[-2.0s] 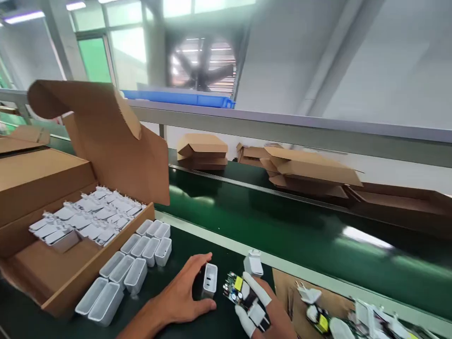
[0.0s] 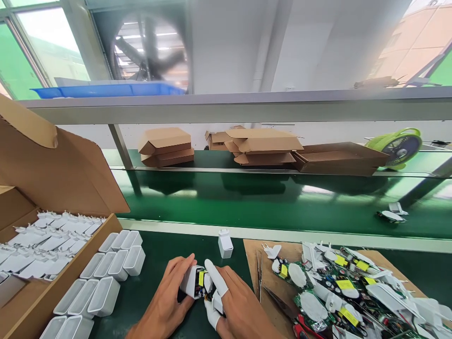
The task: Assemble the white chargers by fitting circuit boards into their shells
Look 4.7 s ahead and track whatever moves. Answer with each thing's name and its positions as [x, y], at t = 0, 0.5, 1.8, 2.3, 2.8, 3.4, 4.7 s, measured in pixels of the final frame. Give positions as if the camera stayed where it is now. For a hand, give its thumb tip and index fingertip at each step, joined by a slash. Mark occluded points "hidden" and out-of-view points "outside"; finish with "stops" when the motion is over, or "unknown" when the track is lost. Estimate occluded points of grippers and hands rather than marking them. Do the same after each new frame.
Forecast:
white charger shell: [190, 281] [190, 282] [191, 280] hidden hidden [200, 274] [202, 280]
circuit board with white plug cap: [203, 282] [204, 283] [193, 271] hidden hidden [199, 266] hidden
left hand: [189, 287]/[194, 257] [189, 291]/[195, 259] [190, 268]/[193, 257] unknown
right hand: [228, 318]/[211, 297] [224, 316]/[211, 300] [215, 301]/[196, 274] unknown

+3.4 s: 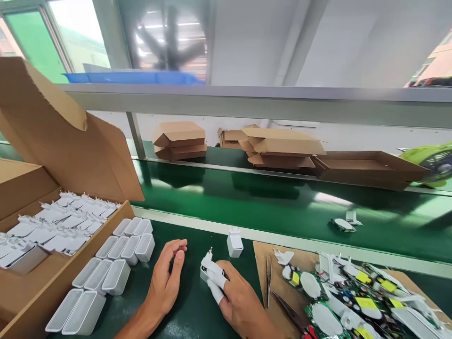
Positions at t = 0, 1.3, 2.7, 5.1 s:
white charger shell: [208, 272] [210, 280] [231, 254] [233, 249]
circuit board with white plug cap: [209, 265] hidden [236, 249] hidden
left hand: [180, 254]/[187, 246] [208, 292]/[198, 256] [223, 258]/[227, 249] unknown
right hand: [224, 292]/[206, 275] [217, 274]/[206, 277] [245, 286]/[238, 265] [293, 269]/[285, 252]

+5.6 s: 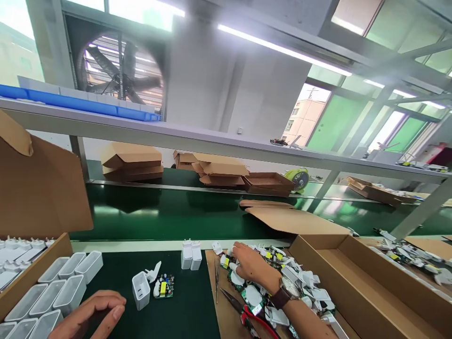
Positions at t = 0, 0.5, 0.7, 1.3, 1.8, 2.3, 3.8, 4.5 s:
white charger shell: [141, 290] [141, 290] [142, 287] [140, 277] [143, 279] [155, 280] [157, 280] [156, 284]
circuit board with white plug cap: [164, 286] [164, 286] [164, 286] [163, 296] [168, 284] [163, 286] [163, 289] [152, 290]
right hand: [232, 266]/[233, 262] [213, 265]/[214, 263] [175, 308]/[168, 279] [171, 315]/[167, 279] [177, 299]/[167, 271] [183, 314]/[164, 281] [181, 312]/[167, 291] [173, 301]/[154, 287]

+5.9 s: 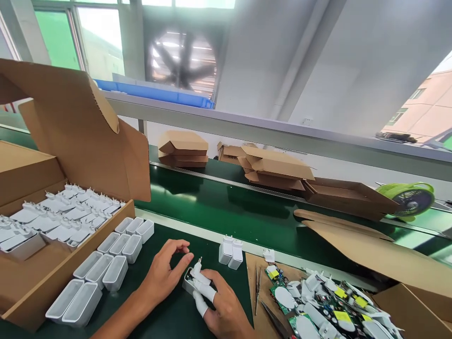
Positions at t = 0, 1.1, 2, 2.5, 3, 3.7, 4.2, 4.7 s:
white charger shell: [192, 282] [200, 273] [207, 283] [204, 281] [207, 278] [215, 285] [221, 257] [225, 254]
circuit board with white plug cap: [195, 276] [198, 269] [203, 272] [206, 274] [204, 273] [207, 273] hidden hidden
left hand: [188, 253]/[190, 245] [190, 269]/[195, 259] [197, 290]/[198, 257] [195, 290]/[205, 261] [189, 292]/[206, 268] [196, 288]/[208, 278] [217, 259]/[215, 249] [169, 224]/[166, 226]
right hand: [204, 292]/[191, 278] [203, 287]/[196, 273] [213, 275]/[200, 275] [202, 282]/[205, 271] [203, 288]/[201, 278] [209, 292]/[206, 296] [218, 292]/[212, 290] [233, 279]/[227, 270]

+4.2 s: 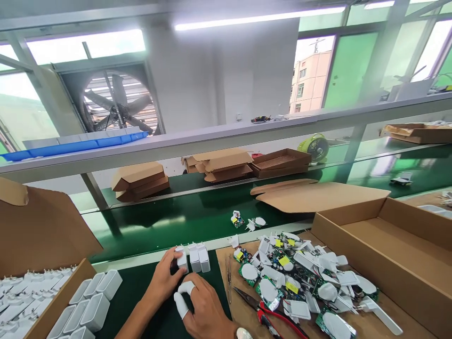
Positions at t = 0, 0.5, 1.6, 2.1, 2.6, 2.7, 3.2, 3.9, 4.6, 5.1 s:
white charger shell: [109, 283] [116, 276] hidden hidden hidden [157, 304] [155, 308] [162, 320] [165, 310] [167, 302]
circuit board with white plug cap: [237, 219] [237, 219] hidden hidden [183, 301] [168, 303] [162, 300] [177, 312] [185, 295] [184, 272]
left hand: [185, 266]/[183, 258] [128, 258]/[126, 261] unknown
right hand: [184, 295]/[179, 297] [190, 275]/[182, 270] unknown

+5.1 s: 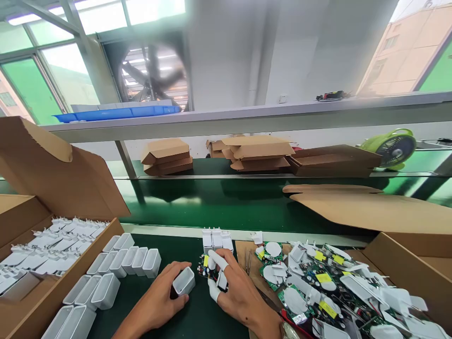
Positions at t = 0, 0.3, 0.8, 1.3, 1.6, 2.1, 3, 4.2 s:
circuit board with white plug cap: [208, 266] [208, 262] [205, 257] [198, 272] [200, 274] stops
left hand: [182, 297]/[192, 265] [189, 294]/[193, 257] [187, 294]/[191, 258] [186, 285]/[189, 254] [187, 285]/[191, 260] stops
right hand: [219, 282]/[208, 265] [219, 274]/[209, 255] [217, 269]/[208, 248] [214, 293]/[199, 258] [216, 294]/[202, 255] [220, 303]/[200, 261] [215, 296]/[201, 255] [217, 299]/[196, 261]

